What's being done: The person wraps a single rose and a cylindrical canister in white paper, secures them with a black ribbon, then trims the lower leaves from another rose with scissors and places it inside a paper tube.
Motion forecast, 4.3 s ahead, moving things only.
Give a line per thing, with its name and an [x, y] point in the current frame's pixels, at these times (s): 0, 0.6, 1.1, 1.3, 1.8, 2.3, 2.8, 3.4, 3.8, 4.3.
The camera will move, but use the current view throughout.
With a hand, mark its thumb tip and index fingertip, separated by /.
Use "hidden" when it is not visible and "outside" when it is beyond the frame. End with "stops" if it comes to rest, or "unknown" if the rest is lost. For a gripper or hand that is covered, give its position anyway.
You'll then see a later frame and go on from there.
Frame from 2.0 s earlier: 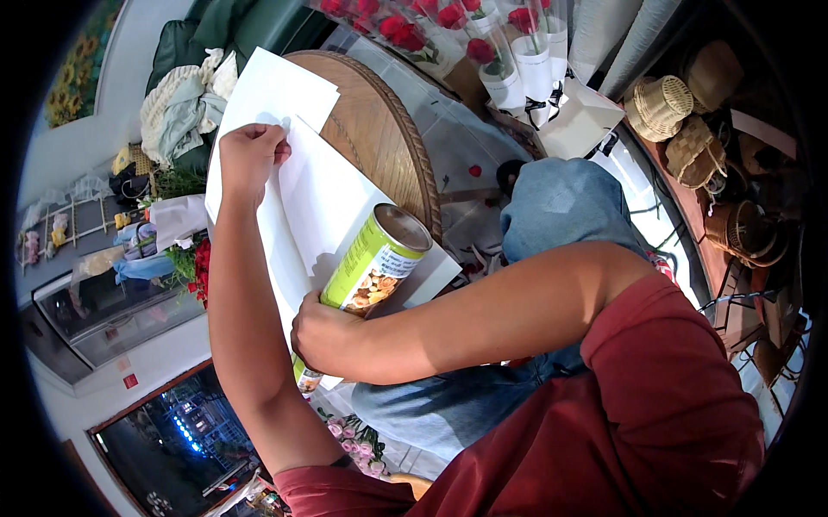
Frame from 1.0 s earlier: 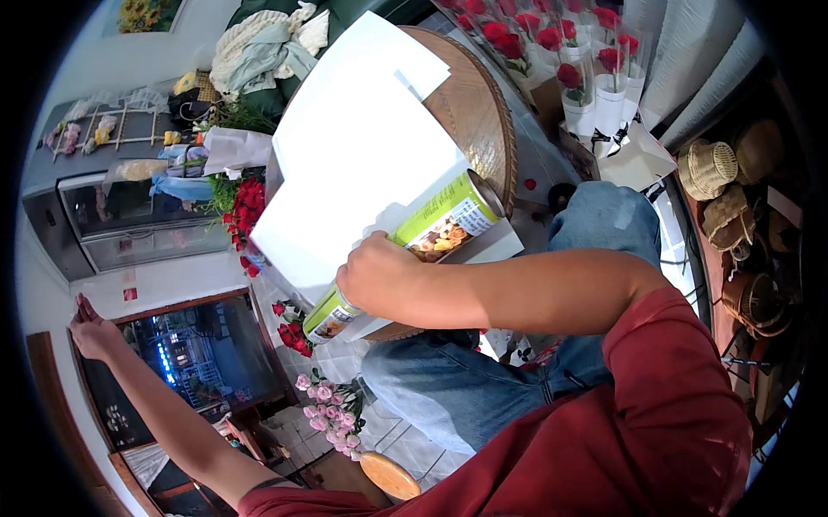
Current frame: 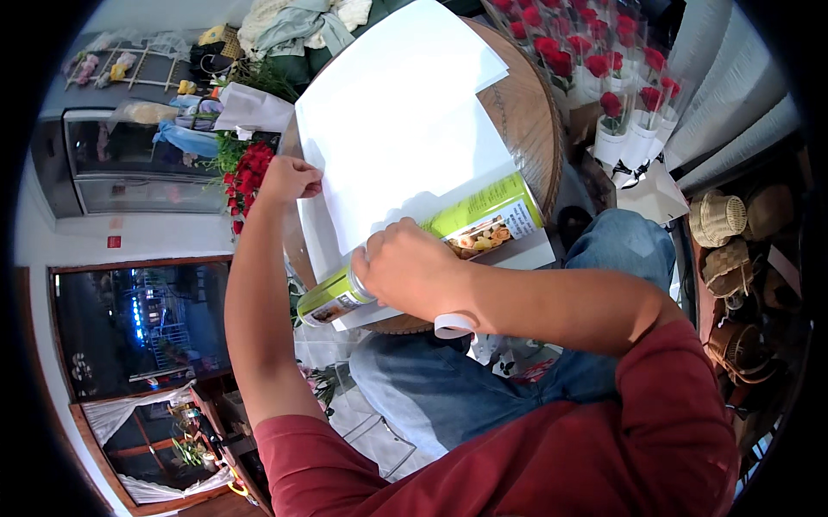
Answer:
large green snack canister: [472, 224] [478, 228] [473, 226] [472, 226] [470, 224] [474, 222] [473, 211] [494, 222] [504, 220] [475, 209]
small green spray can: [331, 297] [330, 296] [333, 298] [331, 299] [332, 298] [336, 297] [334, 298] [362, 286] stops
short white paper strip: [317, 233] [318, 231] [316, 231] [315, 231] [302, 201] [265, 280] hidden hidden hidden hidden
left hand: [318, 173]/[318, 177] [320, 170]/[319, 173] [316, 176]/[316, 176] [315, 175]/[312, 177] [293, 185]/[286, 192] [250, 290]/[245, 299] [462, 400]/[461, 395] [361, 329]/[346, 266] [335, 318]/[350, 276] [340, 313]/[325, 278]
right hand: [384, 288]/[379, 258] [386, 276]/[380, 258] [383, 278]/[381, 262] [381, 278]/[379, 264] [378, 278]/[380, 263] [386, 276]/[385, 260] [386, 290]/[382, 260] [448, 268]/[399, 252] [461, 260]/[416, 241] [409, 283]/[360, 259]

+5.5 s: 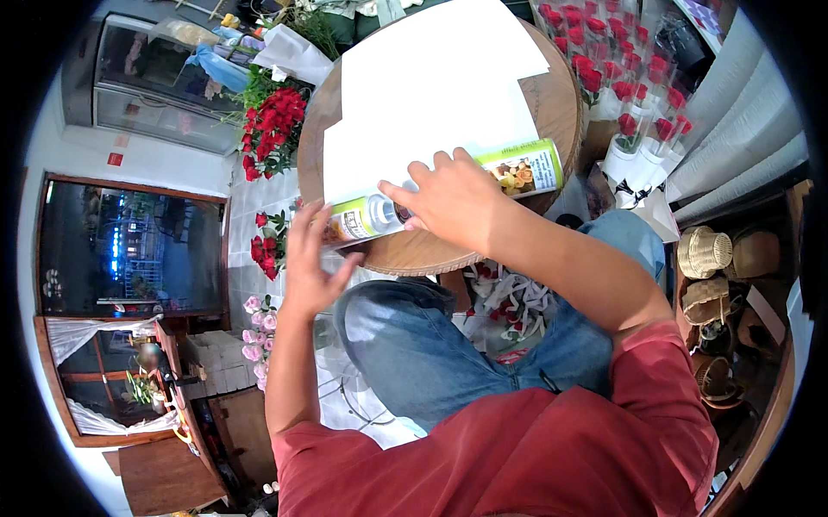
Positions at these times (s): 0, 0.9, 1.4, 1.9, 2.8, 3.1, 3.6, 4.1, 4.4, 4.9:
large green snack canister: [498, 174] [510, 185] [475, 201] [475, 186] [483, 176] [483, 196] [470, 184] [470, 173] [474, 186] [469, 172]
small green spray can: [354, 220] [369, 202] [340, 222] [346, 211] [320, 206] hidden hidden hidden hidden hidden
white wrapping paper sheet: [420, 142] [427, 146] [423, 160] [415, 148] [416, 144] [421, 163] [415, 163] [414, 164] [413, 175] [403, 171]
left hand: [351, 255]/[327, 206] [369, 214]/[362, 199] [374, 211]/[364, 196] [357, 216]/[348, 195] [384, 220]/[353, 171] [380, 244]/[349, 196] [372, 244]/[344, 196] [359, 218]/[338, 179] [368, 237]/[343, 188] [367, 222]/[340, 174]
right hand: [414, 229]/[394, 186] [433, 200]/[443, 188] [394, 223]/[408, 204] [386, 225]/[409, 203] [415, 194]/[421, 177] [416, 219]/[422, 205] [387, 220]/[410, 188] [383, 199]/[409, 181] [380, 206]/[406, 185] [381, 193]/[414, 172]

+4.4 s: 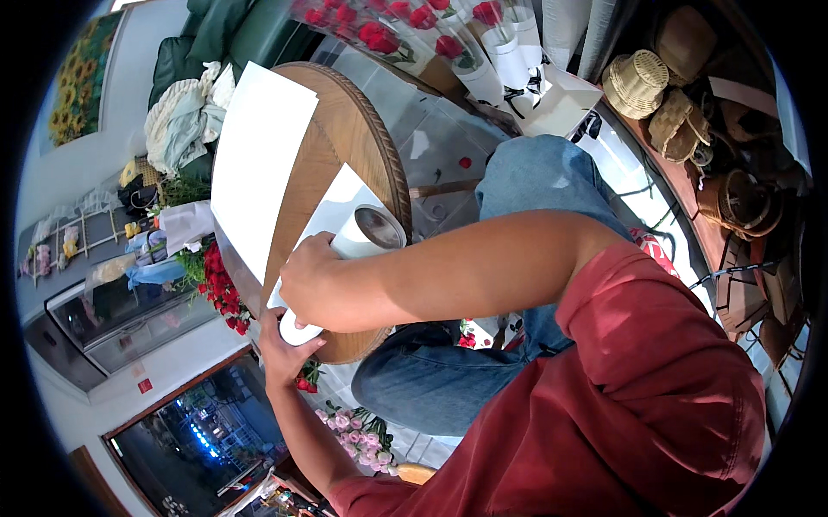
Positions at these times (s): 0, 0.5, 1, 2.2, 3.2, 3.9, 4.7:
large green snack canister: [364, 239] [351, 230] [343, 223] [336, 216] [295, 188] [333, 252] [327, 298]
white wrapping paper sheet: [336, 246] [328, 248] [320, 252] [315, 247] [271, 249] [300, 245] [284, 263]
left hand: [327, 340]/[288, 313] [318, 330]/[275, 308] [320, 322]/[278, 300] [315, 319]/[274, 292] [272, 299]/[243, 268] [244, 262]/[251, 223] [320, 309]/[288, 276]
right hand: [305, 324]/[314, 288] [300, 311]/[311, 272] [318, 296]/[310, 274] [307, 286]/[303, 274] [307, 216]/[293, 204] [349, 271]/[340, 230] [356, 346]/[339, 251]

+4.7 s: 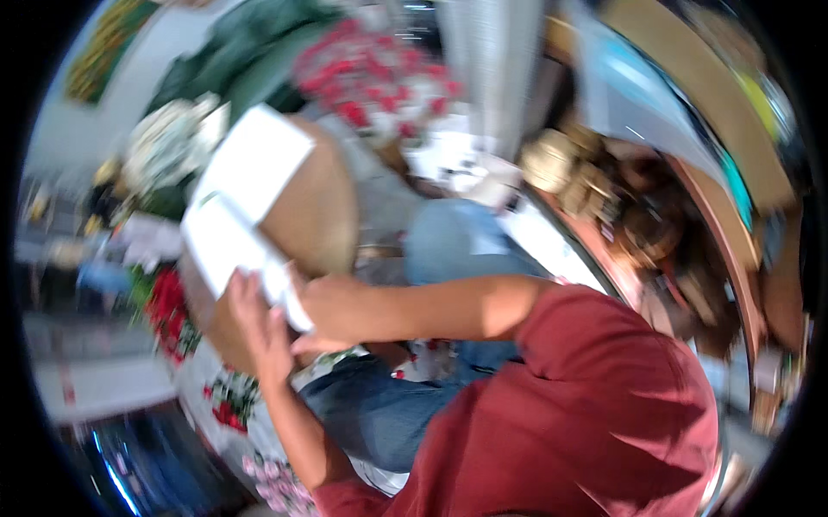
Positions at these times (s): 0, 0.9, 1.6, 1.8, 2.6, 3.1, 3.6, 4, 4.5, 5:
large green snack canister: [287, 295] [305, 318] stops
white wrapping paper sheet: [256, 261] [273, 282] stops
black printed ribbon: hidden [572, 344] [580, 333] [586, 337] [510, 400] [518, 413] [538, 368] [559, 363] [553, 371] [432, 426]
black-handled scissors: hidden hidden [687, 111] [687, 111] [687, 111] [687, 111] [687, 111] [687, 111] [664, 75] [691, 121]
left hand: [277, 308]/[255, 277] [512, 380]/[515, 357] [502, 387]/[495, 387] [494, 398]/[494, 393] [304, 449]/[308, 450] [212, 449]/[207, 453] [251, 408]/[250, 398] [423, 421]/[435, 397] [480, 430]/[475, 410] [531, 437]/[532, 415]
right hand: [302, 349]/[300, 266] [624, 319]/[611, 292] [672, 271]/[676, 255] [682, 275]/[710, 247] [703, 248]/[710, 231] [714, 263]/[723, 251] [654, 294]/[649, 274] [719, 202]/[728, 178] [675, 99]/[686, 87] [668, 132]/[665, 100]

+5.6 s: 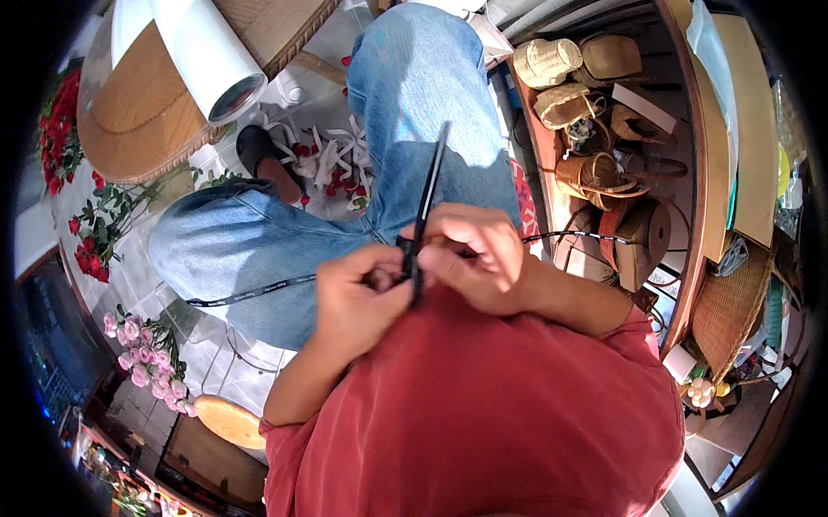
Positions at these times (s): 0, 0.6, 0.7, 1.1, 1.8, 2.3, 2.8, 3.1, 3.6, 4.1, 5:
black printed ribbon: [291, 283] [319, 278] [317, 258] [354, 222] [353, 218] [293, 250] [282, 270] [274, 284] [262, 310] [326, 158] [302, 173]
black-handled scissors: [419, 233] [300, 345] [317, 351] [373, 292] [380, 285] [385, 241] [748, 137] [729, 91] hidden hidden hidden
left hand: [419, 278]/[400, 262] [318, 387]/[305, 352] [321, 386]/[311, 355] [354, 329]/[345, 306] [351, 314]/[350, 295] [353, 279]/[346, 245] [289, 246]/[291, 259] [299, 236]/[295, 220] [401, 264]/[399, 256] [221, 272]/[228, 275] [262, 211]/[245, 186]
right hand: [425, 254]/[428, 240] [389, 269]/[378, 266] [390, 254]/[375, 255] [422, 223]/[387, 227] [416, 221]/[382, 224] [372, 228]/[357, 241] [711, 117]/[688, 141] [723, 92]/[731, 106] [487, 232]/[466, 155] [509, 58]/[509, 62] [350, 138]/[347, 106]

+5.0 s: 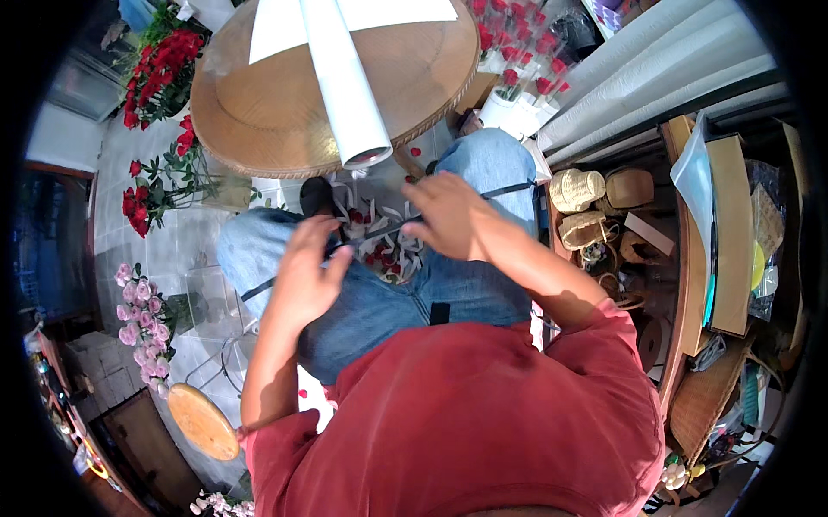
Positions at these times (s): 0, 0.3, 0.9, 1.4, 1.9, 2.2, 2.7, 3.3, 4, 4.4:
large green snack canister: [358, 129] [358, 129] [358, 129] [358, 129] [358, 129] [352, 111] [346, 115] [373, 128] [353, 123] [361, 126]
white wrapping paper sheet: [342, 80] [342, 80] [342, 80] [342, 80] [342, 80] [338, 60] [331, 61] [354, 75] [344, 62] [350, 61]
black printed ribbon: [382, 233] [386, 222] [391, 141] [348, 78] [369, 14] outside outside outside outside outside
left hand: [336, 249]/[327, 226] [364, 234]/[364, 239] [341, 165]/[342, 174] [312, 83]/[309, 89] outside/[254, 19] outside outside [372, 83]/[311, 51] [305, 9]/outside outside
right hand: [419, 220]/[423, 195] [413, 220]/[417, 223] [398, 133]/[410, 140] [380, 65]/[386, 65] outside outside outside outside outside outside

